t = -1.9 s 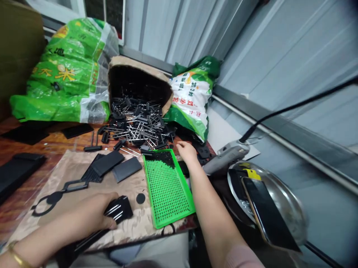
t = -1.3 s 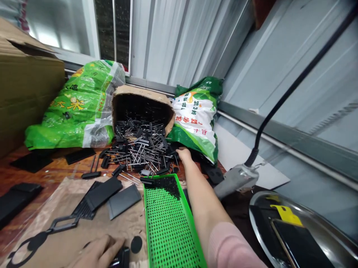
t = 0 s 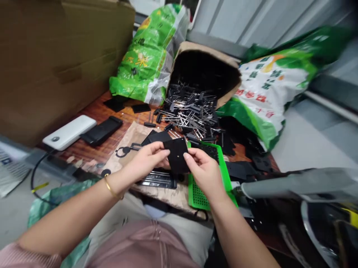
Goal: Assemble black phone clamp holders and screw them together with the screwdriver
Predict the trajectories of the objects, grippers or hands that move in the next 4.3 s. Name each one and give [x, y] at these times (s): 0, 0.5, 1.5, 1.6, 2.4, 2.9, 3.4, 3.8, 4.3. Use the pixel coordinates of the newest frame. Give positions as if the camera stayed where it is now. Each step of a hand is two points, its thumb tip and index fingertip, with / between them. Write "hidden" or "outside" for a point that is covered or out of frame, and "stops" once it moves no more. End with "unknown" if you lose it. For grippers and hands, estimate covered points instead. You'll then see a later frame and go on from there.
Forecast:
black plastic cover plate: [177, 156] [161, 161] [156, 196] [156, 184] [157, 180] [157, 180] [157, 179] [157, 180] [155, 185]
left hand: [172, 153]/[170, 153] [149, 156]/[152, 150] [151, 212]/[157, 180] [149, 195]/[154, 173] [149, 191]/[155, 169] [151, 192]/[156, 169] [149, 191]/[156, 169] [149, 191]/[156, 168] [149, 184]/[152, 177]
right hand: [184, 156]/[181, 154] [171, 172]/[160, 163] [166, 207]/[164, 184] [164, 196]/[164, 175] [164, 191]/[163, 171] [165, 190]/[164, 172] [164, 190]/[162, 172] [164, 192]/[163, 171] [164, 184]/[161, 179]

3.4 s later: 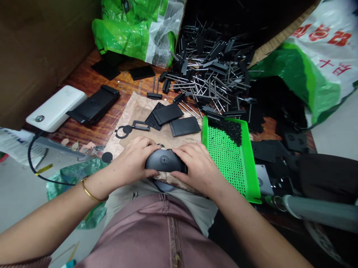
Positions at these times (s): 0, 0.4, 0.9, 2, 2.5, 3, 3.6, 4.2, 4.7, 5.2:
black phone clamp holder body: [165, 161] [164, 161] [163, 164] [165, 167] [158, 169] [171, 164] [160, 164] [166, 167] [173, 153] [162, 161]
black plastic cover plate: [164, 160] [164, 161] [163, 168] [165, 170] [157, 170] [172, 166] [160, 166] [166, 168] [172, 154] [162, 161]
left hand: [156, 172]/[163, 149] [157, 173]/[163, 148] [156, 167]/[159, 159] [160, 171]/[165, 168] [161, 170]/[165, 167] [161, 167]/[164, 163] [159, 168]/[166, 157] [160, 168]/[166, 164] [162, 164]/[160, 162] [162, 164]/[166, 160]
right hand: [173, 172]/[171, 153] [173, 173]/[172, 151] [173, 166]/[170, 161] [175, 173]/[174, 167] [161, 171]/[164, 169] [181, 168]/[180, 166] [169, 169]/[170, 164] [170, 171]/[170, 166] [186, 160]/[185, 148] [167, 165]/[167, 162]

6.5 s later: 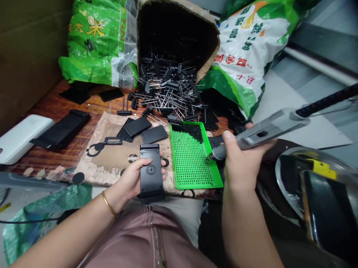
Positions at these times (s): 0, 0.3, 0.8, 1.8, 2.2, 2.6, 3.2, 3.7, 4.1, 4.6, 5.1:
grey electric screwdriver: [258, 134] [268, 138] [235, 138] [251, 135] [227, 132] [229, 132] [223, 130] [222, 134] [223, 138] [225, 136] [241, 136]
left hand: [152, 160]/[162, 154] [157, 161]/[163, 156] [159, 160]/[165, 157] [162, 164]/[167, 159] [162, 164]/[169, 166] [163, 164]/[169, 166] [164, 164]/[169, 166] [164, 165]/[169, 168] [163, 165]/[168, 166] [159, 164]/[167, 163] [161, 166]/[169, 164]
right hand: [226, 136]/[275, 120] [234, 138]/[239, 123] [232, 141]/[206, 128] [250, 136]/[203, 125] [225, 136]/[189, 126] [220, 136]/[185, 127] [217, 133]/[184, 126] [213, 142]/[181, 135] [225, 149]/[187, 130] [226, 140]/[199, 129] [244, 139]/[204, 128]

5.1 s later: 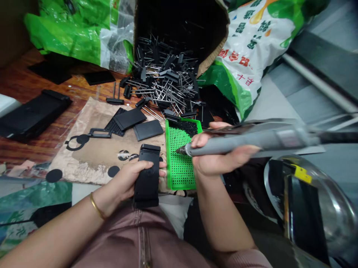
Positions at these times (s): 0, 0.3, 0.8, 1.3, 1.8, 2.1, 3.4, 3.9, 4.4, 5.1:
black phone clamp holder body: [148, 176] [149, 177] [149, 178] [149, 178] [148, 179] [149, 174] [146, 150] stops
black plastic cover plate: [148, 175] [149, 177] [149, 177] [149, 177] [148, 179] [149, 174] [146, 148] stops
grey electric screwdriver: [246, 140] [238, 138] [211, 129] [208, 133] [204, 139] [215, 158] [222, 131] [220, 133] [253, 158] [230, 155]
left hand: [155, 165]/[163, 163] [156, 165]/[163, 165] [156, 166]/[162, 165] [157, 166]/[162, 166] [158, 168]/[162, 168] [157, 162]/[158, 161] [152, 155]/[156, 149] [153, 155]/[157, 149] [155, 156]/[160, 151] [157, 156]/[160, 153]
right hand: [256, 145]/[209, 128] [256, 142]/[191, 124] [221, 135]/[171, 121] [210, 145]/[166, 126] [206, 160]/[160, 143] [224, 183]/[174, 131] [227, 134]/[198, 122] [229, 136]/[199, 123] [271, 177]/[206, 143] [239, 170]/[191, 141]

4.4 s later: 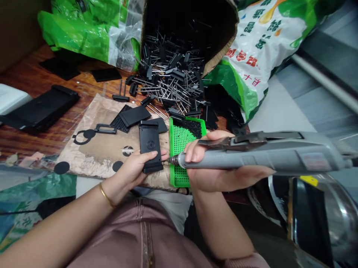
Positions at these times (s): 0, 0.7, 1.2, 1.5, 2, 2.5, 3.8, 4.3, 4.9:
grey electric screwdriver: [260, 154] [241, 151] [243, 151] [242, 150] [244, 165] [259, 141] [243, 148] [227, 145] [225, 159]
left hand: [159, 153]/[164, 148] [161, 153]/[163, 150] [161, 153]/[163, 150] [162, 153]/[163, 150] [161, 154]/[163, 151] [156, 149]/[161, 148] [140, 141]/[161, 143] [142, 140]/[161, 140] [142, 139]/[161, 139]
right hand: [279, 173]/[212, 139] [246, 165]/[198, 137] [248, 166]/[197, 138] [244, 166]/[197, 138] [240, 185]/[189, 156] [272, 147]/[221, 122] [259, 162]/[184, 138] [228, 160]/[166, 135] [218, 187]/[165, 162]

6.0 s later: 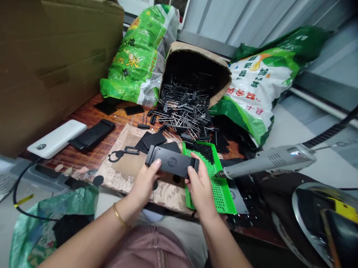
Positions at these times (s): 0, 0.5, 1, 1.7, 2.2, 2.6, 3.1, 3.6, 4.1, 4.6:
black phone clamp holder body: [172, 162] [170, 173] [166, 172] [163, 176] [169, 176] [164, 173] [162, 180] [163, 184] [166, 184] [167, 186]
black plastic cover plate: [172, 162] [170, 173] [166, 172] [163, 175] [169, 174] [164, 173] [162, 179] [163, 183] [166, 183] [167, 185]
grey electric screwdriver: [268, 162] [268, 162] [268, 162] [268, 162] [268, 162] [268, 162] [268, 162] [254, 155] [265, 153] [243, 153]
right hand: [187, 166]/[187, 153] [196, 168]/[190, 162] [178, 180]/[181, 171] [168, 187]/[158, 187] [174, 190]/[165, 186] [175, 192]/[171, 181] [179, 190]/[172, 174] [242, 148]/[257, 138] [301, 153]/[264, 136] [251, 156]/[213, 142]

